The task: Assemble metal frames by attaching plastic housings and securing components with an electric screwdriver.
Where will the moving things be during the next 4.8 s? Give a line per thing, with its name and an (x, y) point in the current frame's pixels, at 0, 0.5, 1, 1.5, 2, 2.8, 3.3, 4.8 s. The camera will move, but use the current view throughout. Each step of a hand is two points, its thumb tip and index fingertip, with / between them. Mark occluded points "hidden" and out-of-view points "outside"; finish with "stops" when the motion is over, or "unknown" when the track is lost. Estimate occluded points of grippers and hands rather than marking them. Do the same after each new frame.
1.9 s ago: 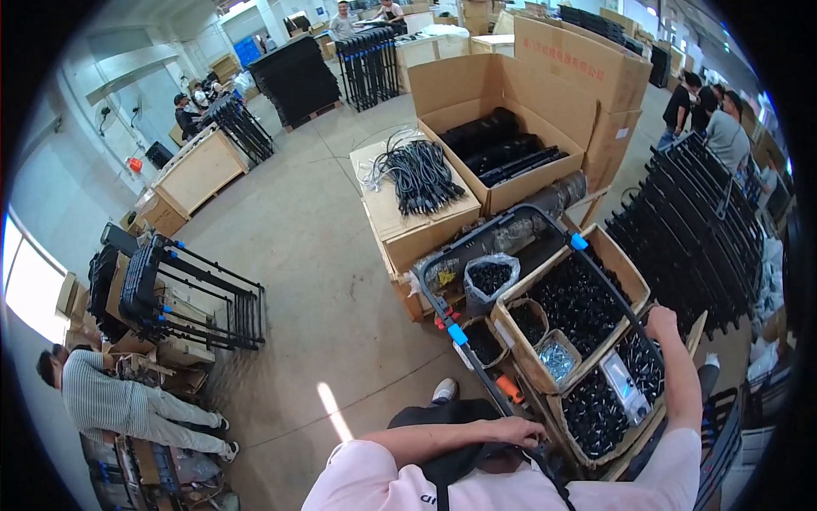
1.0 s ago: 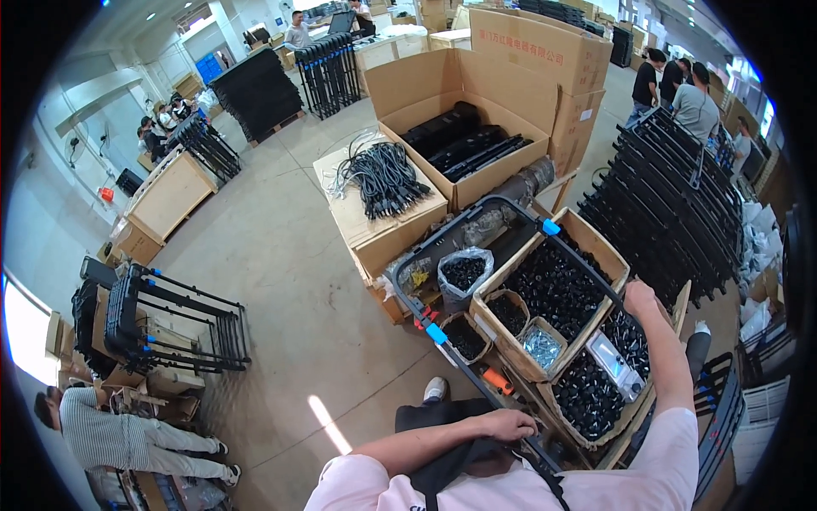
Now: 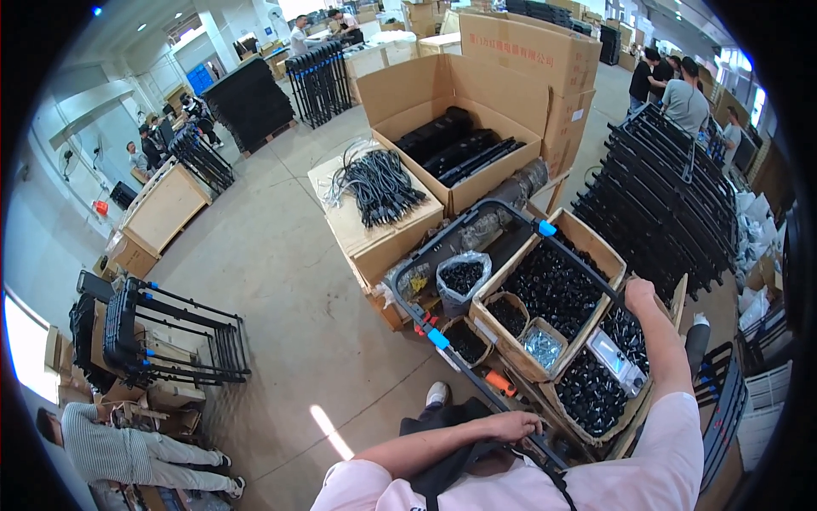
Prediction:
black metal tube frame with blue clips: (461, 364) (465, 362) (462, 366) (463, 369) (489, 382) (505, 399) (508, 402) (488, 387)
black power cord: hidden hidden hidden hidden hidden (387, 176) (354, 151) (427, 240)
left hand: (536, 431)/(536, 435) (538, 430)/(530, 418) (517, 427)/(521, 413) (454, 338)/(458, 333) (367, 215)/(370, 214) (393, 176)/(392, 186) (358, 158)/(358, 164) (418, 251)/(422, 250)
right hand: (629, 295)/(630, 293) (619, 299)/(626, 291) (536, 437)/(533, 418) (522, 449)/(547, 439) (537, 439)/(548, 437) (538, 478)/(560, 466) (559, 448)/(569, 448) (540, 448)/(550, 443)

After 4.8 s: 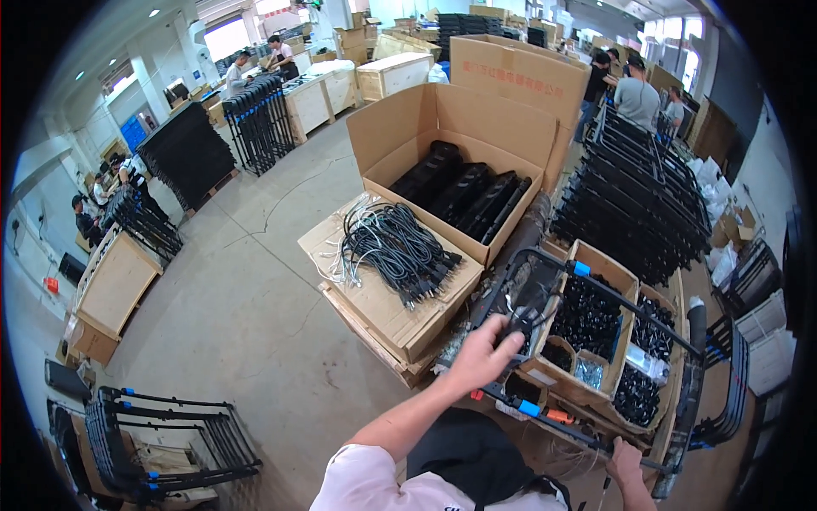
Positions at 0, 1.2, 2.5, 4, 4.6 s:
black power cord: (521, 322) (556, 371) (588, 401) (476, 427) (473, 423)
left hand: (519, 338)/(513, 332) (540, 395)/(533, 405) (517, 357)/(520, 325) (472, 407)/(473, 409) (473, 394)/(477, 403)
right hand: (615, 454)/(620, 446) (596, 323)/(582, 328) (593, 410)/(571, 405) (482, 437)/(472, 446) (475, 433)/(464, 439)

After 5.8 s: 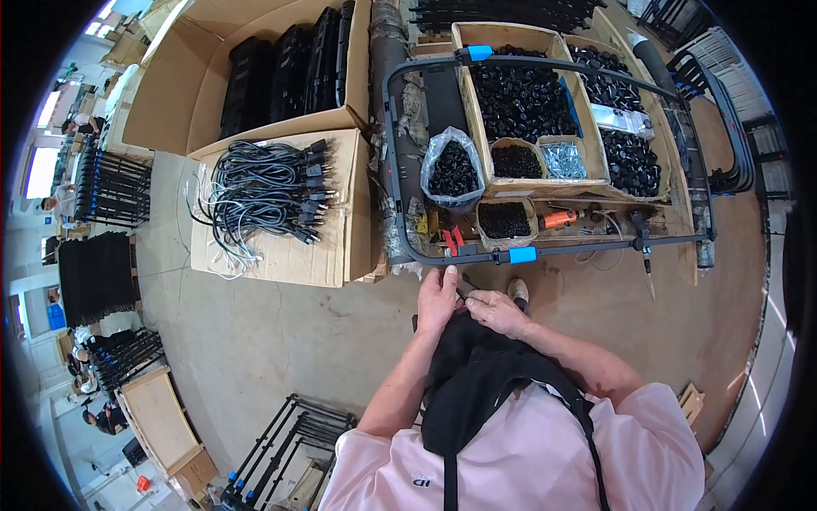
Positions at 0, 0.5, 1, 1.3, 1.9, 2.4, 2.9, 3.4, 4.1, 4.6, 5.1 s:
black power cord: (465, 289) (458, 299) (455, 285) (451, 281) (439, 263) (432, 240) (435, 230) (439, 230) (444, 250) (443, 252) (460, 275)
left hand: (449, 271)/(453, 274) (470, 322)/(468, 307) (454, 313)/(459, 317) (450, 317)/(457, 318) (443, 283)/(451, 282) (447, 268)/(453, 273) (450, 266)/(459, 269) (453, 263)/(460, 269) (456, 259)/(461, 259) (459, 261)/(462, 262) (452, 258)/(454, 262)
right hand: (468, 302)/(472, 315) (454, 281)/(443, 286) (468, 238)/(484, 241) (455, 207)/(453, 216) (422, 199)/(431, 209) (407, 194)/(417, 195) (457, 151)/(456, 152) (452, 159)/(452, 151) (459, 283)/(453, 278) (443, 296)/(447, 282) (480, 279)/(477, 279)

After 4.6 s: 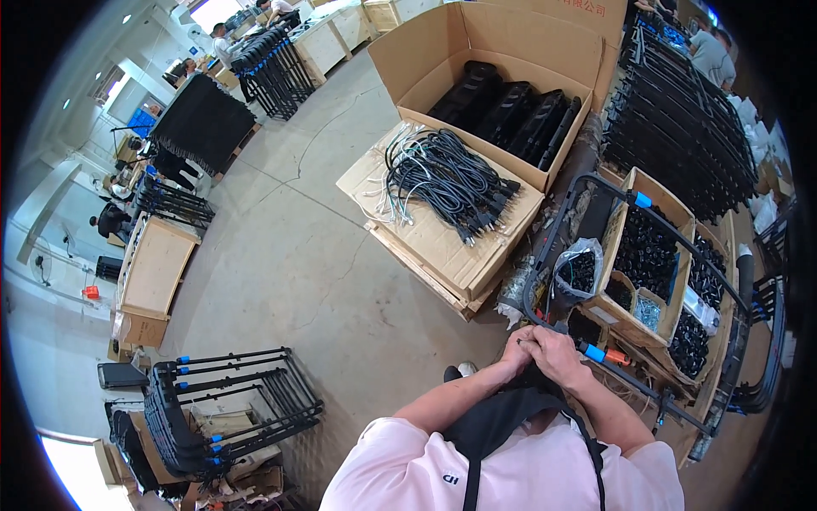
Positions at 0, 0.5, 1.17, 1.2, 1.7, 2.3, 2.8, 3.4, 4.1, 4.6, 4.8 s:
black power cord: (541, 319) (535, 346) (520, 344) (521, 344) (539, 327) (532, 335) (529, 335) (528, 335) (534, 336) (530, 339) (527, 336)
red-handled pliers: (541, 315) (541, 315) (541, 315) (541, 315) (541, 315) (541, 315) (541, 315) (541, 315) (541, 315) (537, 316) (535, 331)
left hand: (541, 335)/(542, 338) (538, 331)/(535, 335) (535, 330)/(534, 337) (535, 330)/(533, 338) (530, 340)/(527, 341) (527, 344)/(530, 341) (528, 341)/(532, 344) (527, 343)/(529, 347) (518, 347)/(520, 351) (524, 345)/(524, 354) (524, 343)/(525, 353)
right hand: (527, 347)/(535, 339) (550, 356)/(546, 356) (539, 336)/(534, 335) (539, 336)/(533, 335) (538, 338)/(534, 327) (542, 338)/(542, 330) (538, 341)/(536, 333) (535, 340)/(531, 334) (526, 360)/(529, 352) (532, 322)/(549, 315) (528, 341)/(538, 342)

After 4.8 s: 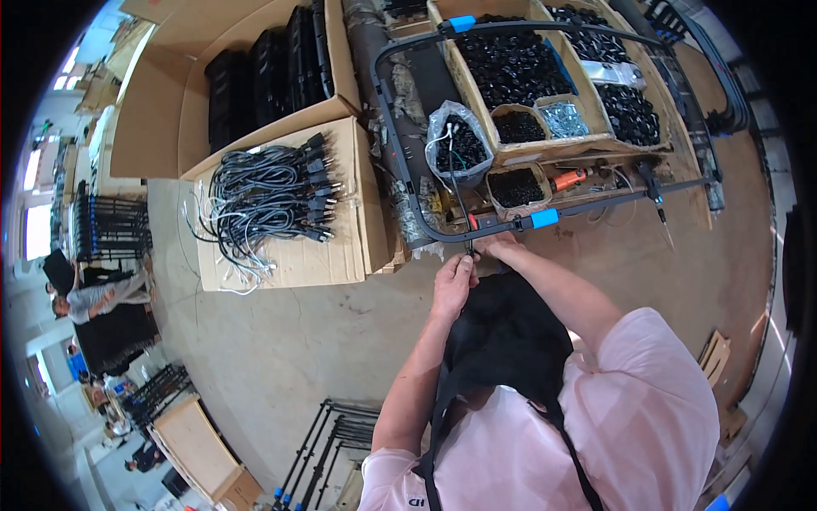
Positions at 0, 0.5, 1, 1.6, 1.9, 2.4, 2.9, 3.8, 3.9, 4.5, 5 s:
black power cord: (468, 245) (464, 240) (452, 243) (464, 239) (466, 280) (464, 267) stops
red-handled pliers: (474, 224) (499, 266) (493, 267) (495, 281) (491, 285) (494, 292) (485, 293) (508, 282) (517, 271) (470, 225) (474, 217)
left hand: (470, 257)/(480, 262) (467, 251)/(475, 254) (461, 252)/(469, 259) (465, 245)/(469, 244) (465, 245)/(463, 248) (463, 193)/(451, 190) (472, 196)/(454, 205) (465, 196)/(451, 210) (464, 198)/(450, 210) (466, 202)/(461, 193) (473, 199)/(466, 183)
right hand: (476, 238)/(486, 229) (509, 290)/(508, 255) (503, 297)/(496, 255) (497, 309)/(502, 258) (492, 301)/(503, 255) (487, 298)/(489, 256) (481, 296)/(484, 253) (504, 299)/(501, 273) (505, 290)/(505, 276) (460, 244)/(465, 247) (487, 252)/(496, 258)

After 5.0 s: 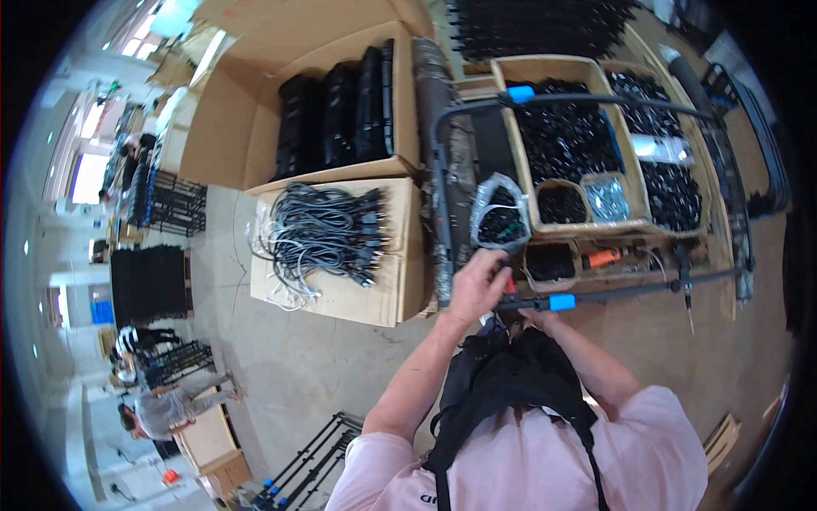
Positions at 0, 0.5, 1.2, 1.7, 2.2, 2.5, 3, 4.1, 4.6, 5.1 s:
black vented plastic housing: hidden hidden (326, 73) (472, 193) (478, 201) (479, 201) (471, 207) stops
orange electric screwdriver: (603, 258) (603, 258) (603, 258) (603, 258) (603, 258) (603, 258) (603, 258) (634, 264) (639, 314) (671, 360)
left hand: (509, 271)/(506, 255) (423, 140)/(418, 144) (320, 113)/(303, 112) (463, 255)/(456, 243) (469, 262)/(447, 244) (466, 263)/(446, 246) (551, 343)/(551, 344) (562, 267)/(559, 258) (561, 249)/(566, 258) (554, 244)/(563, 249)
right hand: (520, 312)/(527, 319) (571, 333)/(574, 329) (557, 345)/(561, 332) (501, 232)/(508, 224) (493, 235)/(504, 231) (493, 238)/(502, 232) (618, 317)/(612, 323) (636, 255)/(631, 257) (636, 318)/(626, 310) (643, 371)/(658, 338)

